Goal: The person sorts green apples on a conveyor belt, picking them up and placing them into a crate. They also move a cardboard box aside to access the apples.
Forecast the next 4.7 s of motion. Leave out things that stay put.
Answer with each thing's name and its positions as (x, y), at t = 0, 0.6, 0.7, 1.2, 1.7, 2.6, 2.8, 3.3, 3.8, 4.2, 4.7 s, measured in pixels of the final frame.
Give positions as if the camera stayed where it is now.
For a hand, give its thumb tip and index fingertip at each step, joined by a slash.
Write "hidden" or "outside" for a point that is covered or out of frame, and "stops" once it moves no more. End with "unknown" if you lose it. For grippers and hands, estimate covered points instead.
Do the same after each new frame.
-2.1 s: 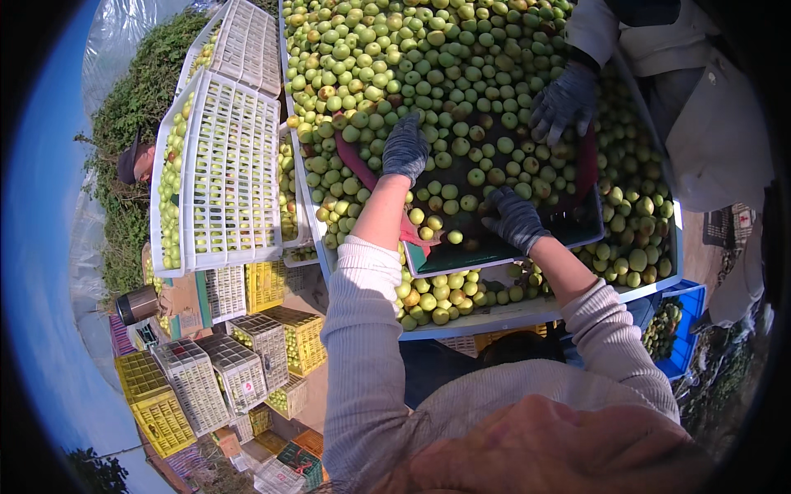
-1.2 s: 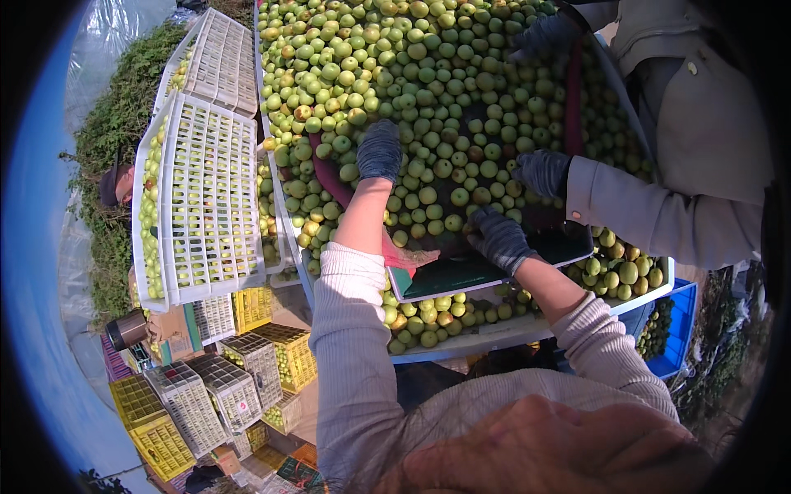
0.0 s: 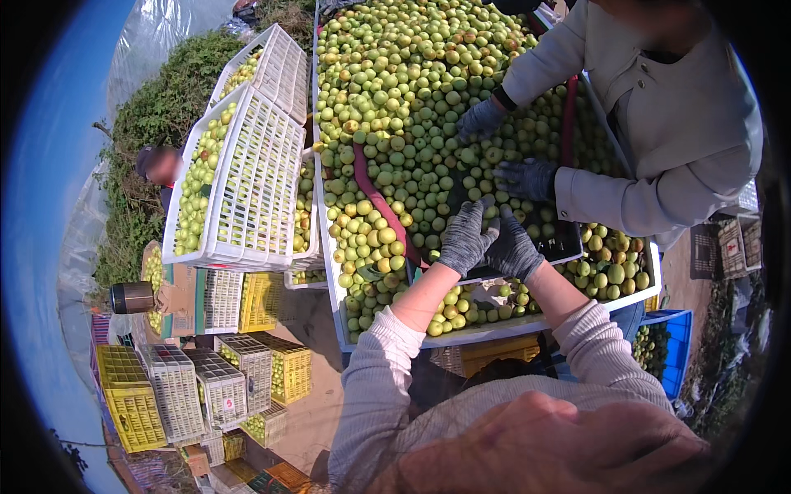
handful of small green apples: (491, 227) (670, 320) hidden hidden hidden hidden hidden hidden hidden hidden hidden
small green apple: hidden hidden hidden hidden (486, 204) (592, 217) (674, 311) hidden hidden hidden hidden
left hand: (494, 225)/(484, 201) (517, 284)/(509, 256) (515, 282)/(504, 251) (510, 281)/(486, 267) (508, 286)/(498, 260) (513, 283)/(501, 249) (518, 281)/(503, 246) (507, 279)/(496, 255) (504, 285)/(504, 251) (498, 284)/(499, 256) (510, 285)/(504, 250)
right hand: (502, 210)/(476, 215) (680, 319)/(675, 311) (690, 315)/(690, 312) (508, 245)/(506, 218) (487, 222)/(478, 205) (594, 219)/(590, 210) (672, 313)/(671, 307) (521, 202)/(523, 177) (517, 172)/(517, 161) (486, 225)/(482, 214) (494, 201)/(485, 188)

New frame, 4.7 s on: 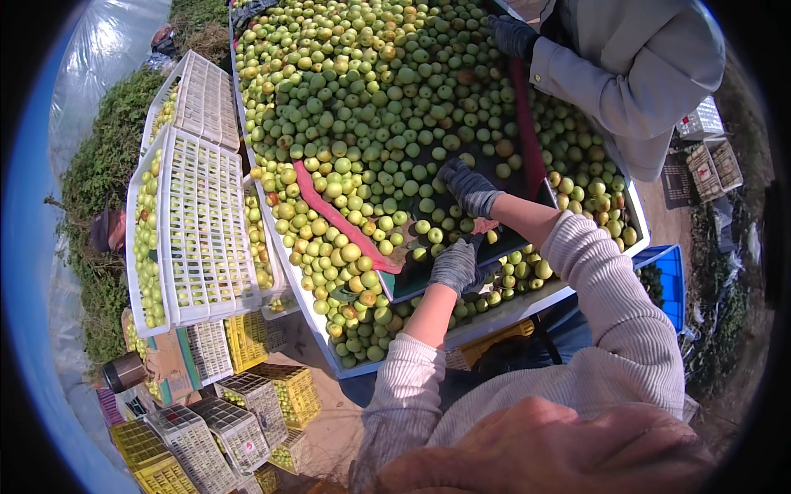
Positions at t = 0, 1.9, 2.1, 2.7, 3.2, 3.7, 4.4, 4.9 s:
left hand: (492, 269)/(477, 233) (493, 263)/(473, 242) (501, 260)/(477, 238) (493, 266)/(479, 238) (483, 269)/(474, 249) (481, 267)/(470, 257) (481, 272)/(468, 257) (386, 192)/(361, 176)
right hand: (456, 184)/(443, 173) (513, 189)/(512, 176) (588, 165)/(587, 159) (461, 147)/(457, 131) (459, 227)/(447, 202) (465, 244)/(454, 237) (460, 241)/(454, 232) (455, 237)/(448, 220)

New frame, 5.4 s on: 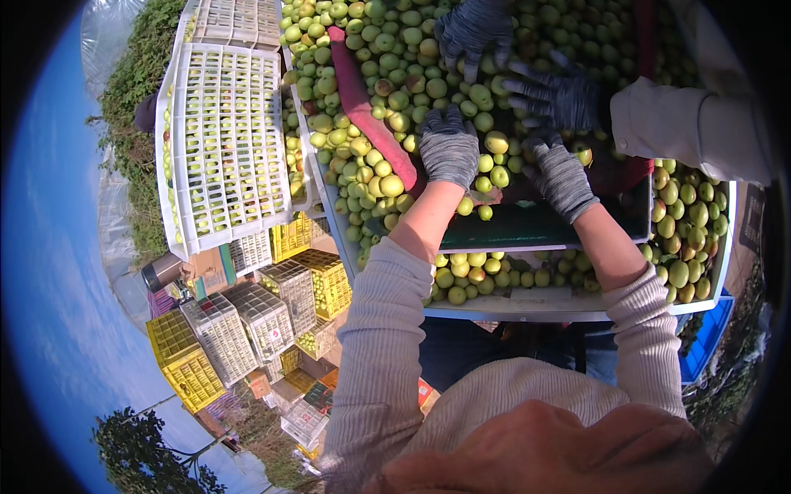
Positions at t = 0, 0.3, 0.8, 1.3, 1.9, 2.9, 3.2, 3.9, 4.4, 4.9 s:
handful of blemished green apples: hidden hidden hidden hidden (392, 68) (359, 45) (408, 72) (581, 231) (719, 331) hidden
left hand: (472, 126)/(452, 108) (565, 208)/(559, 178) (595, 316)/(600, 285) (485, 99)/(485, 92) (419, 78)/(391, 59) (373, 57)/(367, 53) (384, 67)/(383, 62) (592, 244)/(586, 199) (540, 236)/(525, 191) (522, 235)/(514, 212)
right hand: (530, 169)/(527, 143) (535, 165)/(528, 142) (537, 170)/(528, 147) (535, 166)/(525, 146) (533, 166)/(527, 147) (537, 169)/(529, 151) (541, 168)/(533, 149) (606, 193)/(584, 182) (713, 319)/(714, 306) (508, 168)/(503, 132)

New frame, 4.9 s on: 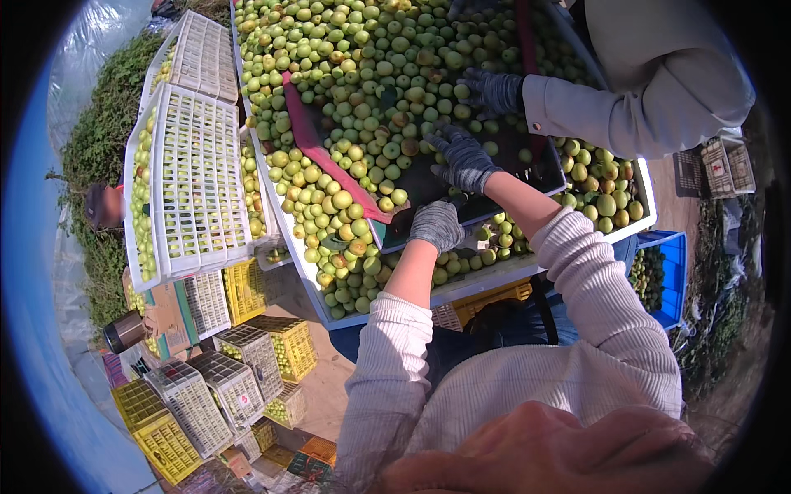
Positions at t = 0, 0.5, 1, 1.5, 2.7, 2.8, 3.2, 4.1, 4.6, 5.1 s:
left hand: (461, 229)/(450, 214) (468, 232)/(464, 191) (469, 231)/(456, 206) (469, 230)/(460, 197) (464, 235)/(459, 207) (463, 235)/(456, 211) (471, 234)/(463, 203) (474, 232)/(463, 207) (461, 223)/(452, 212) (474, 225)/(461, 201)
right hand: (435, 172)/(426, 145) (402, 153)/(392, 135) (443, 173)/(438, 157) (472, 117)/(464, 95) (419, 185)/(404, 170) (439, 185)/(423, 172) (454, 118)/(432, 99) (441, 111)/(438, 87) (453, 177)/(434, 158) (436, 127)/(437, 114)

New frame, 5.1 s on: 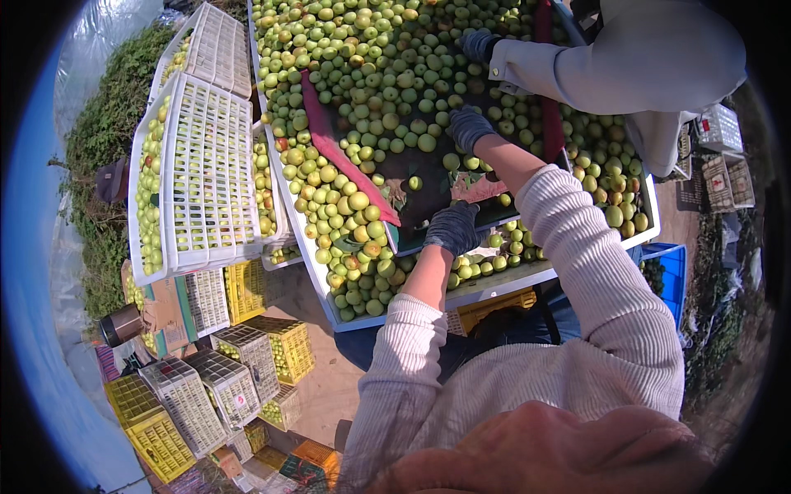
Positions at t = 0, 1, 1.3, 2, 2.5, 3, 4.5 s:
left hand: (485, 232)/(473, 208) (482, 226)/(467, 205) (474, 226)/(462, 209) (461, 232)/(447, 206) (458, 232)/(445, 200) (455, 232)/(444, 199) (483, 234)/(473, 205)
right hand: (451, 134)/(452, 122) (648, 236)/(651, 229) (556, 215)/(557, 196) (474, 204)/(475, 171) (481, 195)/(485, 160) (485, 195)/(486, 162) (491, 171)/(486, 138)

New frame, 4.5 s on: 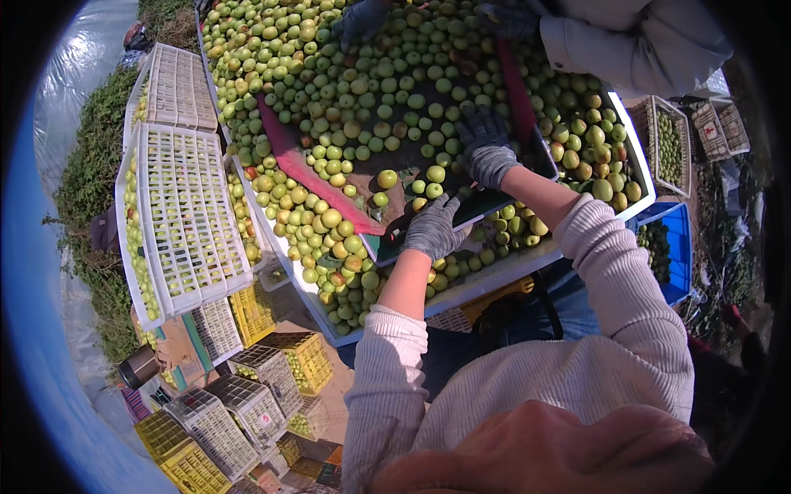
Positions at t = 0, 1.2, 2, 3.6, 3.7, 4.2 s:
small green apple: hidden hidden (437, 100) (678, 213) (677, 228) hidden
right hand: (465, 161)/(455, 126) (447, 160)/(435, 128) (449, 119)/(437, 98) (671, 207)/(672, 193) (678, 224)/(680, 213) (454, 171)/(442, 132)

